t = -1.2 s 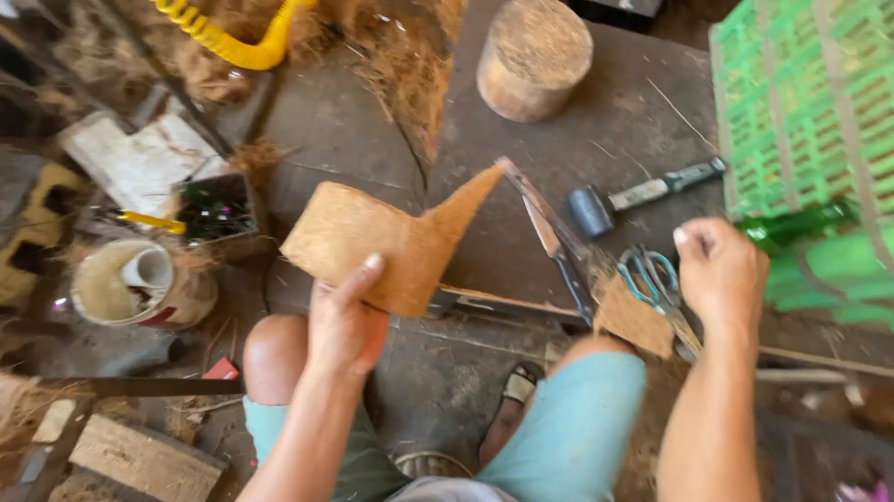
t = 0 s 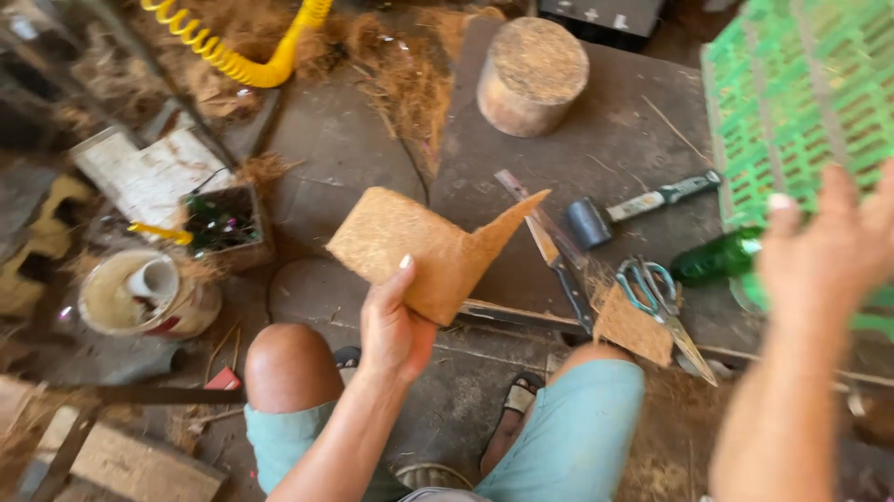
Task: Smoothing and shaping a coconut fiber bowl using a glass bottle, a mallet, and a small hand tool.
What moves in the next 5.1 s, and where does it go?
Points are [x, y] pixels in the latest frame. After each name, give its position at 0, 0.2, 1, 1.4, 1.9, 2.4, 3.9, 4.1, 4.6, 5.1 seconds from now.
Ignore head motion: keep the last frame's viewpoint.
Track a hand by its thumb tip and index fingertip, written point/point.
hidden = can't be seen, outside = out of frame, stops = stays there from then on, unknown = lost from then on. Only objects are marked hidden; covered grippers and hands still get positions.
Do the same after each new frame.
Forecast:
coconut fiber bowl: [416, 254] [419, 256] [394, 250] [385, 266] [371, 266] [351, 249] [377, 253] [357, 266] [359, 258] [343, 217]
green glass bottle: [721, 258] [726, 265] [442, 234] [382, 259] [342, 276] [354, 272] [358, 309] [382, 275] [373, 280] [338, 301]
left hand: [408, 259]/[414, 238] [402, 257]/[420, 243] [378, 254]/[407, 230] [366, 262]/[395, 244] [376, 274]/[378, 281] [357, 272]/[361, 241] [286, 277]/[374, 258] [280, 279]/[387, 237] [321, 264]/[352, 240] [274, 256]/[359, 229]
right hand: [775, 202]/[817, 175] [780, 217]/[801, 231] [508, 299]/[543, 240] [483, 314]/[503, 252] [504, 297]/[527, 236] [509, 311]/[505, 243] [448, 364]/[444, 318] [471, 329]/[500, 259] [483, 316]/[488, 253] [430, 354]/[444, 264]

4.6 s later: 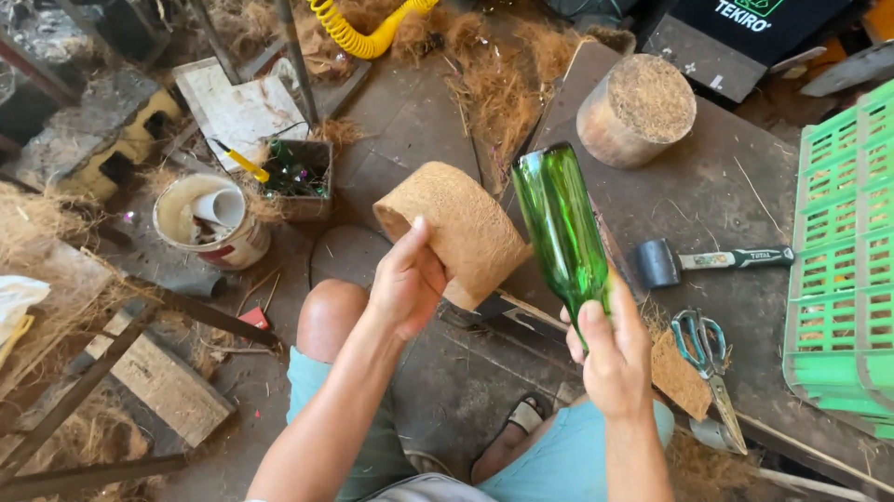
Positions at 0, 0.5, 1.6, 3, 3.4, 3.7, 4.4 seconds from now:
coconut fiber bowl: [454, 230] [467, 186] [476, 197] [520, 206] [540, 217] [545, 217] [590, 222]
green glass bottle: [564, 234] [491, 252] [618, 153] [557, 281] [542, 277] [538, 275] [572, 282]
left hand: [421, 225]/[450, 213] [399, 204]/[473, 202] [519, 219]/[540, 192] [446, 198]/[462, 206] [505, 190]/[490, 204] [505, 187]/[494, 201] [539, 191]/[532, 199]
right hand: [577, 310]/[585, 257] [503, 335]/[541, 255] [584, 242]/[617, 224] [554, 344]/[576, 331] [538, 314]/[570, 283] [533, 313]/[564, 278] [560, 322]/[601, 293]

